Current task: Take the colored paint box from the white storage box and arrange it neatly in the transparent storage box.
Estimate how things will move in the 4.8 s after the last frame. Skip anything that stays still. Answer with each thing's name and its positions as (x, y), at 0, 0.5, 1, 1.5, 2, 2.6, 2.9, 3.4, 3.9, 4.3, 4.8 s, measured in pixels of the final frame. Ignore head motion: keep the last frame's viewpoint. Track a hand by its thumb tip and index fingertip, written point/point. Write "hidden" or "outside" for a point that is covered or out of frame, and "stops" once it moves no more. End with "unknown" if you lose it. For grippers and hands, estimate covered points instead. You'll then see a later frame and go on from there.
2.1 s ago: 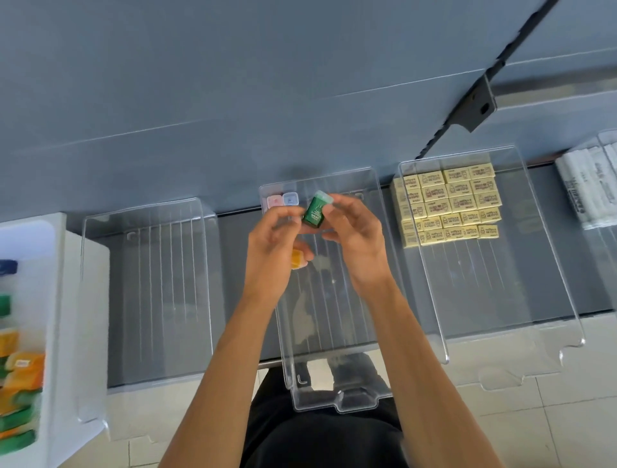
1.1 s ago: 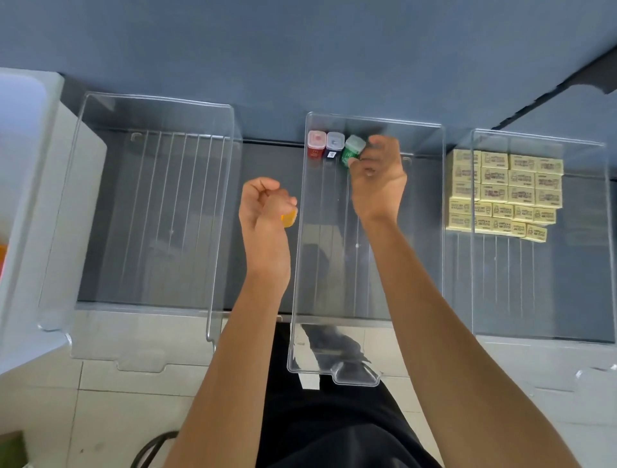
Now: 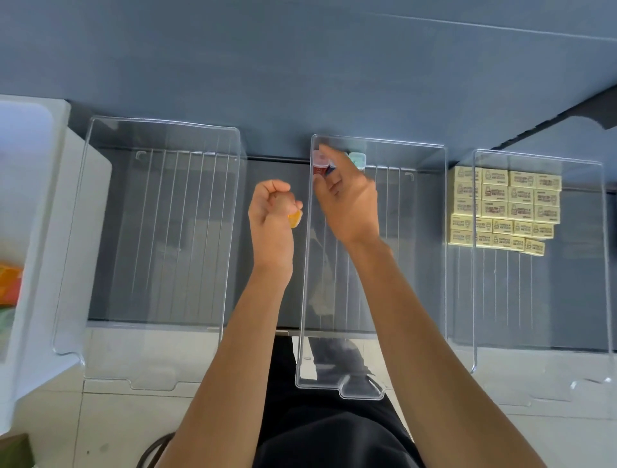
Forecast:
dark blue paint box: (331, 168) (337, 165) (339, 167) (341, 173) (342, 178) (325, 182) (326, 181) (342, 166) (337, 165) stops
yellow paint box: (294, 218) (287, 210) (292, 213) (293, 216) (289, 218) (285, 209) (282, 208) (287, 195) (278, 188) (284, 186) (288, 176)
left hand: (292, 203)/(291, 192) (284, 195)/(285, 183) (288, 199)/(288, 186) (288, 204)/(289, 190) (285, 206)/(287, 193) (280, 196)/(285, 184) (277, 195)/(283, 183) (283, 199)/(277, 177) (278, 195)/(273, 174) (286, 199)/(282, 175) (293, 169)/(295, 162)
right hand: (320, 176)/(316, 153) (332, 173)/(334, 149) (331, 162)/(341, 159) (336, 165)/(341, 161) (351, 183)/(348, 176) (323, 188)/(342, 169) (321, 179)/(336, 178) (342, 177)/(349, 158) (337, 178)/(346, 156) (344, 174)/(365, 161) (362, 191)/(376, 170)

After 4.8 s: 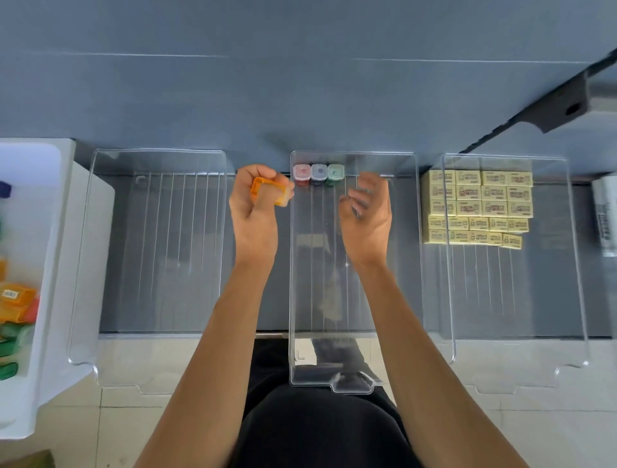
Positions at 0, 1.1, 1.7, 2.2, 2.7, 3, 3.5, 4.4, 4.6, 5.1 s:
yellow paint box: (271, 191) (368, 208) (356, 193) (358, 179) (360, 176) (352, 174) (361, 174) stops
left hand: (275, 185)/(276, 179) (358, 223)/(357, 205) (357, 210)/(352, 187) (349, 191)/(349, 183) (346, 200)/(358, 185) (330, 205)/(341, 173) (327, 207)/(337, 179) (81, 394)/(53, 351) outside outside
right hand: (344, 199)/(357, 179) (389, 204)/(382, 196) (371, 190)/(359, 180) (371, 181)/(368, 172) (363, 185)/(364, 169) (361, 184)/(362, 172) (358, 194)/(364, 183) (114, 364)/(110, 314) outside outside

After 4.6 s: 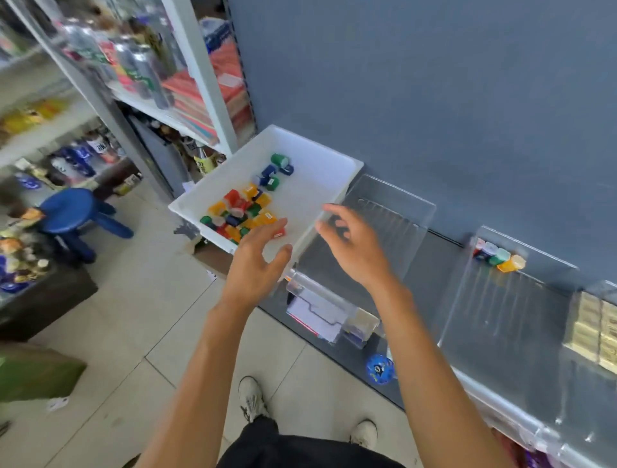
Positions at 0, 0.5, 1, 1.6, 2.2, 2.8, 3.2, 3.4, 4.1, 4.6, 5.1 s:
yellow paint box: hidden hidden (228, 149) (228, 149) (228, 149) (228, 149) (239, 151) (230, 139) (217, 139) (183, 125) (212, 166)
green paint box: hidden hidden hidden hidden hidden hidden hidden hidden (258, 180) (256, 175) (313, 223)
green paint box: hidden hidden hidden (250, 200) (250, 200) (250, 200) (251, 199) (249, 184) (233, 154) (229, 144) (282, 176)
dark blue paint box: hidden hidden hidden (232, 132) (232, 132) (232, 132) (231, 134) (226, 120) (203, 102) (177, 92) (233, 136)
bunch of red paint boxes: hidden hidden hidden hidden hidden hidden hidden (245, 191) (237, 181) (239, 174) (291, 210)
left hand: (288, 244)/(287, 220) (202, 210)/(202, 186) (259, 224)/(253, 183) (264, 214)/(263, 200) (267, 215)/(265, 204) (267, 222)/(262, 213) (266, 210)/(263, 203) (265, 195)/(260, 184) (251, 148)/(268, 166) (261, 147)/(263, 164) (331, 174)/(328, 198)
right hand: (318, 220)/(319, 204) (232, 200)/(240, 191) (272, 189)/(274, 186) (289, 196)/(292, 195) (274, 219)/(286, 213) (273, 227)/(286, 213) (273, 224)/(286, 212) (274, 223)/(286, 211) (276, 177)/(278, 172) (234, 153)/(251, 160) (290, 194)/(309, 196)

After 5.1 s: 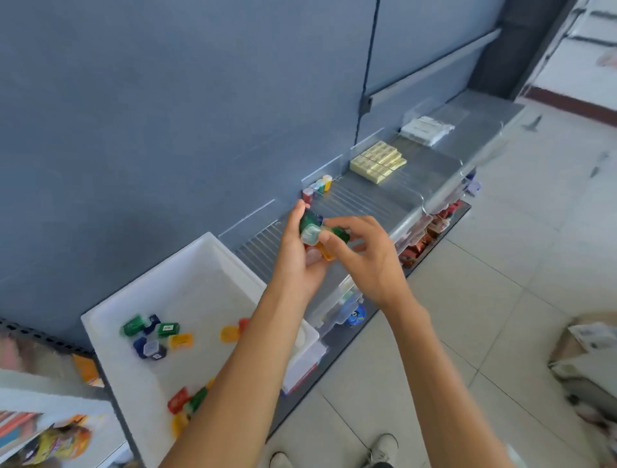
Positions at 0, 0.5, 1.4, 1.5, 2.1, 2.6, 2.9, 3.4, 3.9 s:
yellow paint box: (327, 253) (475, 212) (410, 154) (402, 155) (384, 135) (359, 153) (349, 162) (343, 167) (344, 168)
green paint box: (339, 234) (463, 202) (392, 160) (385, 163) (368, 174) (355, 171) (350, 173) (346, 182) (342, 182)
green paint box: (309, 229) (458, 194) (391, 157) (385, 160) (368, 170) (349, 166) (343, 168) (341, 177) (338, 176)
dark blue paint box: (314, 217) (506, 169) (423, 113) (417, 113) (396, 113) (363, 105) (352, 109) (348, 120) (346, 117)
bunch of red paint boxes: (312, 254) (436, 220) (389, 181) (383, 183) (369, 186) (354, 182) (349, 184) (347, 192) (344, 191)
left hand: (305, 203)/(325, 214) (433, 174)/(454, 189) (377, 155)/(389, 158) (372, 158)/(380, 162) (353, 167)/(354, 173) (337, 171)/(340, 164) (333, 172)/(336, 169) (330, 178)/(331, 182) (329, 175)/(325, 183)
right hand: (321, 233)/(321, 225) (454, 203)/(446, 197) (403, 170)/(398, 157) (397, 167)/(390, 158) (376, 150)/(372, 146) (356, 165)/(352, 163) (349, 169)/(344, 167) (342, 172)/(341, 171) (343, 175)/(342, 170)

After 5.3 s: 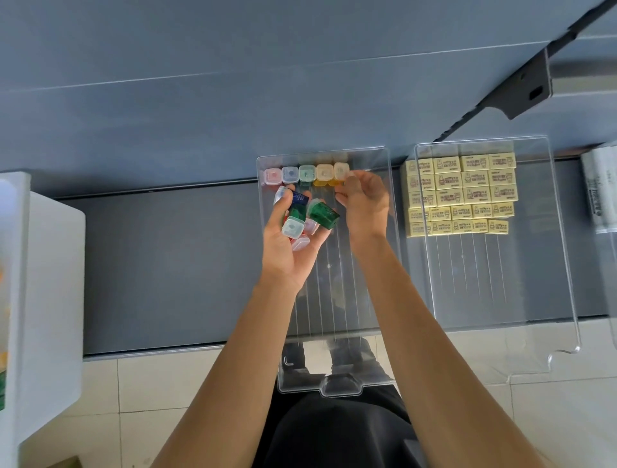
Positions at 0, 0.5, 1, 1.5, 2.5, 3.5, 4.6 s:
green paint box: (323, 214) (333, 226) (361, 252) (354, 232) (357, 173) stops
green paint box: (294, 223) (302, 236) (307, 276) (304, 253) (299, 220) (318, 233) (349, 221)
dark blue paint box: (294, 199) (302, 211) (306, 248) (303, 221) (300, 192) (310, 205) (302, 224)
bunch of red paint boxes: (305, 234) (310, 251) (323, 273) (317, 243) (289, 225) (307, 244) (303, 258)
left hand: (296, 195)/(305, 188) (302, 206)/(314, 199) (308, 245)/(316, 236) (304, 222)/(314, 211) (300, 190)/(310, 182) (316, 201)/(317, 195) (313, 223)/(309, 213)
right hand: (349, 178)/(348, 176) (326, 231)/(332, 219) (352, 256)/(367, 236) (345, 233)/(359, 221) (353, 191)/(365, 170) (321, 233)/(328, 230) (363, 218)/(355, 210)

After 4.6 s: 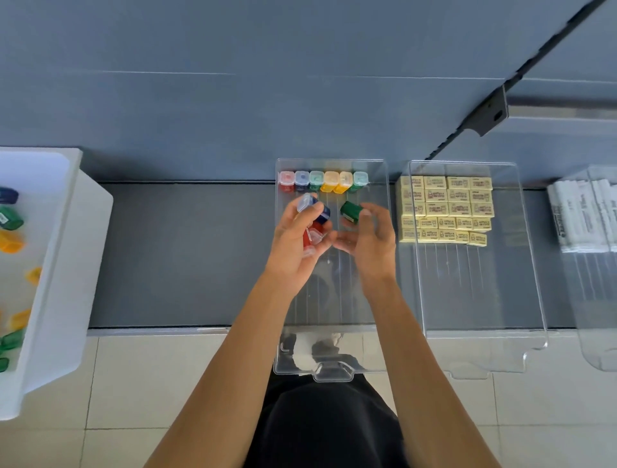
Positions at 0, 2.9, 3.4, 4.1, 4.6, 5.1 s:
green paint box: (353, 212) (296, 193) (290, 196) stops
dark blue paint box: (314, 208) (255, 187) (246, 188) (301, 222) (321, 253) (292, 252)
bunch of red paint boxes: (311, 238) (260, 214) (247, 214) (301, 258) (311, 291) (287, 286)
left hand: (324, 208)/(321, 200) (269, 191)/(263, 183) (259, 190)/(254, 182) (291, 209)/(325, 228) (316, 250)/(325, 234) (284, 245)/(294, 235)
right hand: (365, 210)/(358, 204) (292, 192)/(293, 196) (288, 196)/(294, 197) (310, 213)/(304, 217) (315, 246)/(307, 242) (314, 227)/(306, 232)

